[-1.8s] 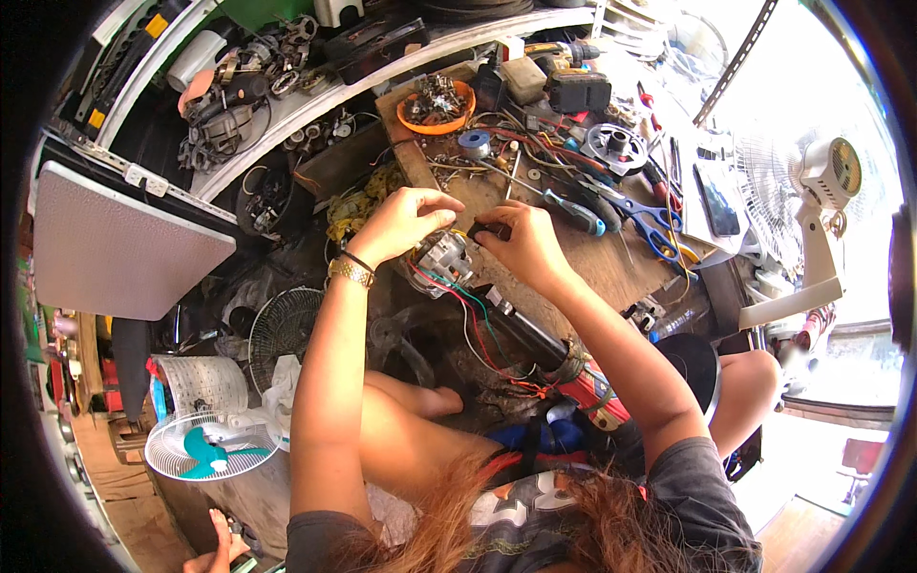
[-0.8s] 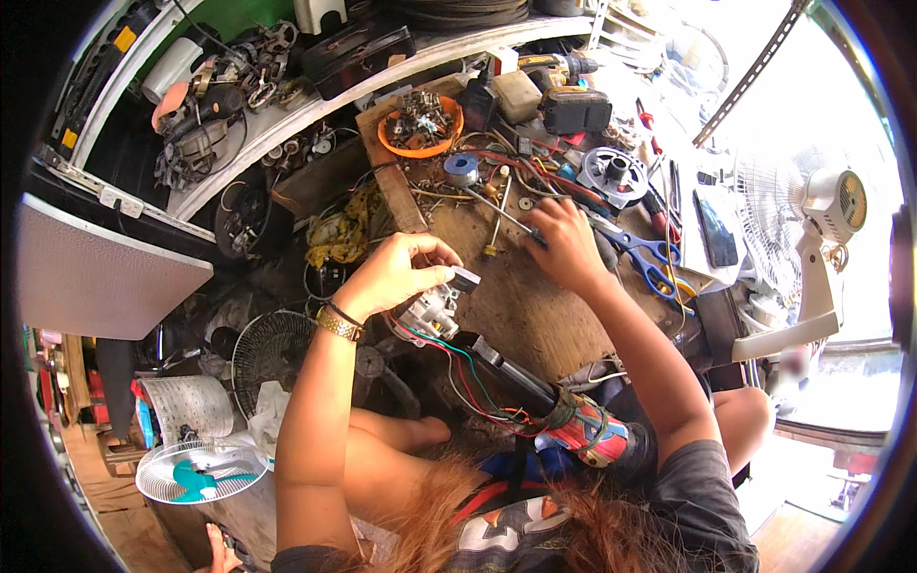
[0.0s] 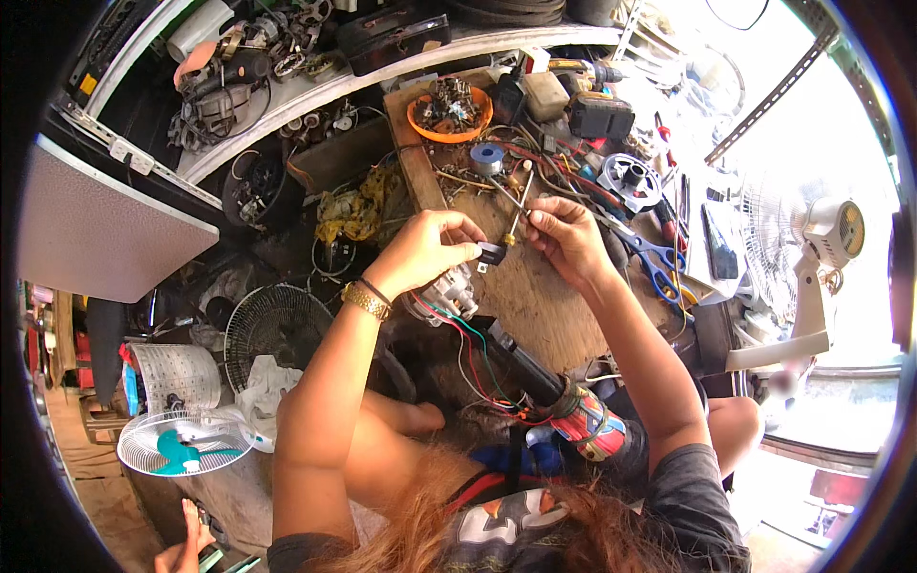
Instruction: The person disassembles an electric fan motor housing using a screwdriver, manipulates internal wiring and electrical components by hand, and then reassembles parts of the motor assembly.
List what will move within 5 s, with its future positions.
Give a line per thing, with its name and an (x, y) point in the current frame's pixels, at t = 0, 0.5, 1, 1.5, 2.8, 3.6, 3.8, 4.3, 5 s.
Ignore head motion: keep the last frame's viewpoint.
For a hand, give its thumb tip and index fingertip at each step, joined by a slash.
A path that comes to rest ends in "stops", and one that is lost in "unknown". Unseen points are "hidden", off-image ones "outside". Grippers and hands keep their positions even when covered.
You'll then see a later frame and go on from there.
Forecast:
small black capacitor: (490, 254) (490, 249) (492, 248) (479, 250) (475, 265) stops
teal and black screwdriver: (516, 203) (516, 203) (516, 203) (516, 203) (554, 239) (638, 192) (651, 169) (622, 223) (653, 185)
left hand: (475, 253)/(477, 248) (474, 247)/(474, 241) (473, 246)/(474, 242) (467, 236)/(471, 234) (461, 255)/(474, 256) stops
right hand: (534, 213)/(530, 208) (495, 263)/(496, 270) (484, 261)/(494, 256) (472, 266)/(481, 269) (561, 268)/(575, 236) (680, 183)/(708, 153) (664, 172)/(693, 152) (677, 210)/(703, 173) (694, 185)/(714, 162)

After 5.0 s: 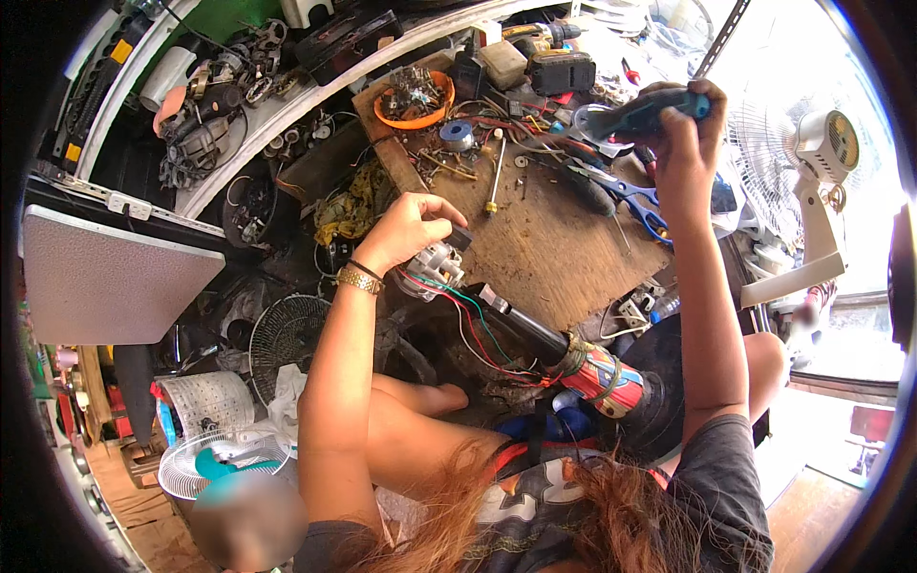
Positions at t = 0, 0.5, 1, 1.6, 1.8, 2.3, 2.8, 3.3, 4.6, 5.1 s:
teal and black screwdriver: (616, 123) (591, 172) (577, 174) (578, 174) (587, 181) (587, 191) (607, 207) (592, 195) (562, 173) (537, 173)
right hand: (656, 114)/(673, 87) (638, 150)/(660, 116) (612, 156)/(636, 119) (615, 159)/(639, 123) (625, 169)/(650, 136) (628, 186)/(657, 149) (646, 206)/(678, 168) (633, 193)/(663, 156) (557, 154)/(570, 100) (521, 127)/(518, 88)

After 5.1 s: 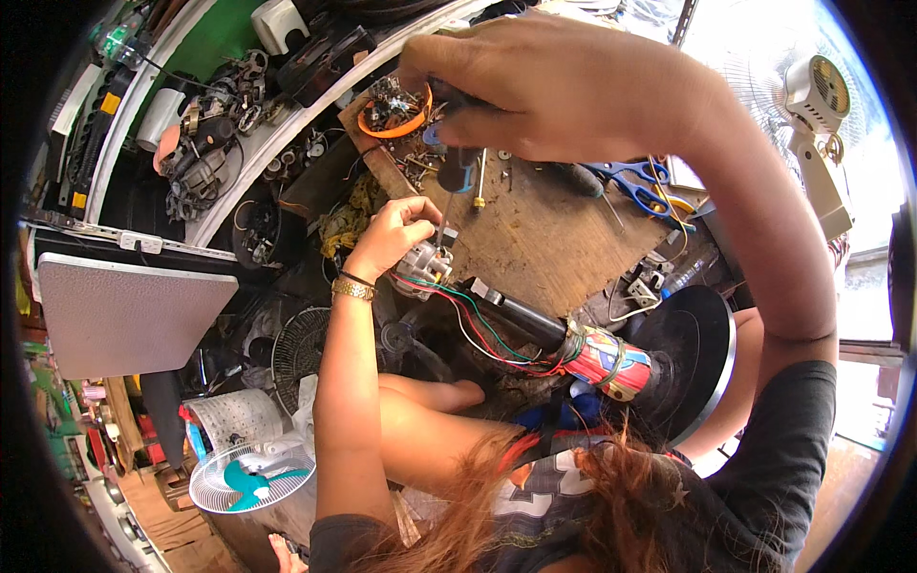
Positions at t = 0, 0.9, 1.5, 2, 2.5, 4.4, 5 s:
teal and black screwdriver: (457, 169) (439, 180) (428, 188) (427, 190) (421, 192) (412, 192) (405, 195)
right hand: (450, 127)/(451, 88) (407, 129)/(376, 80) (403, 150)/(361, 106) (411, 152)/(360, 97) (407, 141)/(363, 105) (403, 144)/(376, 104) (411, 149)/(347, 102)

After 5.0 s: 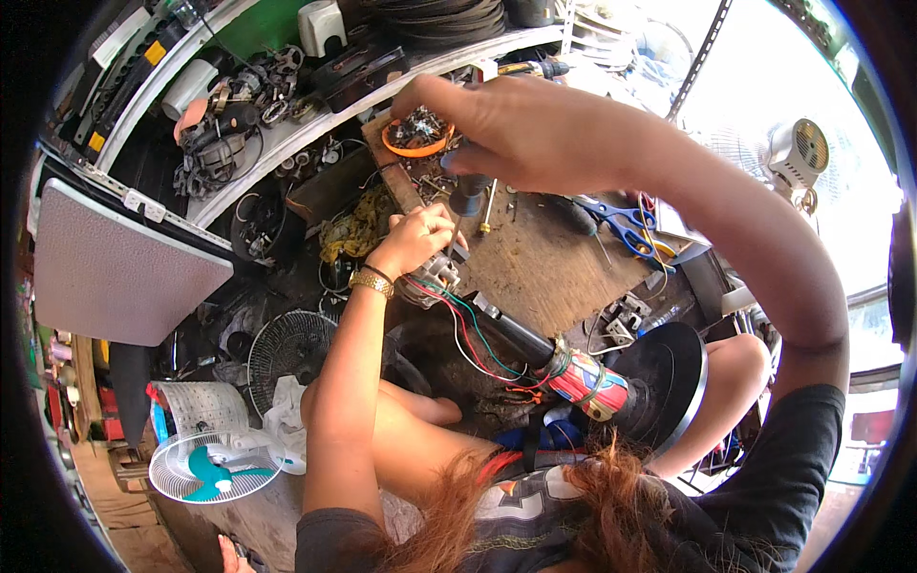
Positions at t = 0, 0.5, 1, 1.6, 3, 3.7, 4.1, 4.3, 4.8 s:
teal and black screwdriver: (468, 192) (465, 192) (553, 127) (590, 252) (579, 259) stops
black power cord: hidden hidden hidden hidden (467, 138) (385, 125) (275, 139) (241, 117) (303, 213)
left hand: (449, 238)/(456, 246) (452, 234)/(455, 246) (448, 234)/(451, 245) (454, 250)/(453, 252) (391, 193)/(387, 182) (398, 84)/(421, 125) (159, 105)/(187, 135) (108, 103)/(114, 141) (195, 95)/(212, 100)
right hand: (464, 162)/(419, 112) (453, 179)/(419, 132) (559, 121)/(567, 89) (613, 257)/(627, 245) (497, 142)/(495, 134) (556, 123)/(553, 85) (546, 124)/(548, 83) (518, 126)/(500, 89) (472, 102)/(472, 99)

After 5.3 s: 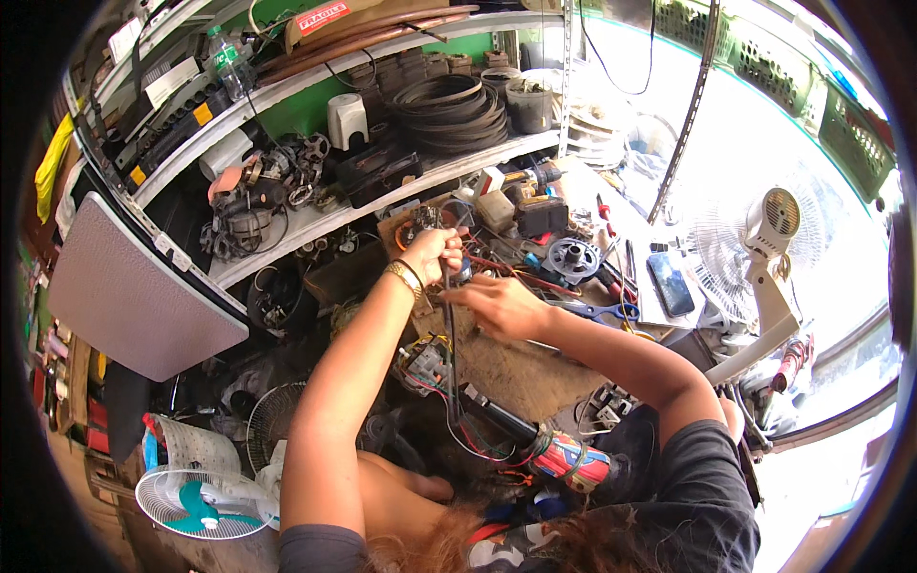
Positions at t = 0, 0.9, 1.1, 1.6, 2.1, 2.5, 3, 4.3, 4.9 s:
black power cord: (447, 294) (403, 159) (351, 94) (187, 139) (276, 251) (271, 335) (293, 367) (443, 415) (531, 405)
left hand: (450, 228)/(466, 231) (424, 68)/(423, 87) outside (124, 24)/(128, 26) (214, 211)/(232, 201) (223, 310)/(240, 291) (240, 327)/(249, 317) (396, 415)/(398, 406) (297, 393)/(295, 366)
right hand: (478, 301)/(457, 283) (529, 218)/(528, 202) (521, 214)/(522, 201) (489, 182)/(497, 160) (323, 325)/(320, 296) (334, 300)/(338, 317) (351, 419)/(348, 425) (479, 440)/(459, 448) (556, 418)/(553, 420)

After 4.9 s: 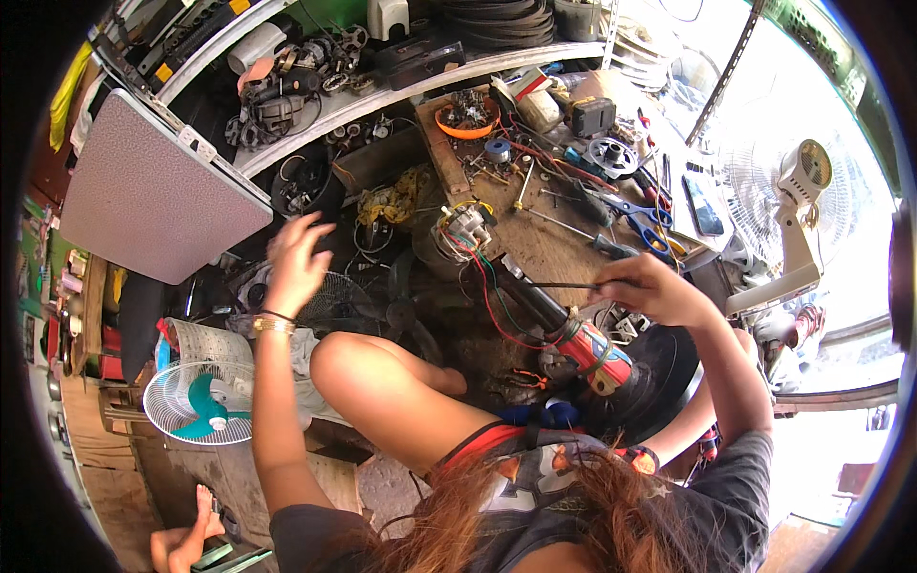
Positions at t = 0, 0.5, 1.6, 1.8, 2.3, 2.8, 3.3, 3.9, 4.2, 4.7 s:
black power cord: (566, 285) (516, 285) (412, 242) (410, 242) (412, 241) (427, 236) (488, 266) (492, 278) (490, 276) (519, 268)
left hand: (323, 264)/(324, 235) (500, 302)/(510, 303) (410, 242)/(409, 229) (407, 243)/(407, 231) (410, 240)/(411, 228) (439, 243)/(453, 236) (499, 282)/(512, 290) (510, 287)/(521, 293) stops
right hand: (597, 292)/(591, 297) (546, 275)/(551, 271) (554, 165)/(555, 167) (551, 167)/(547, 167) (550, 161)/(546, 159) (498, 190)/(502, 193) (513, 295)/(507, 273) (529, 305)/(516, 281) (530, 304)/(522, 283) (526, 268)/(526, 269)

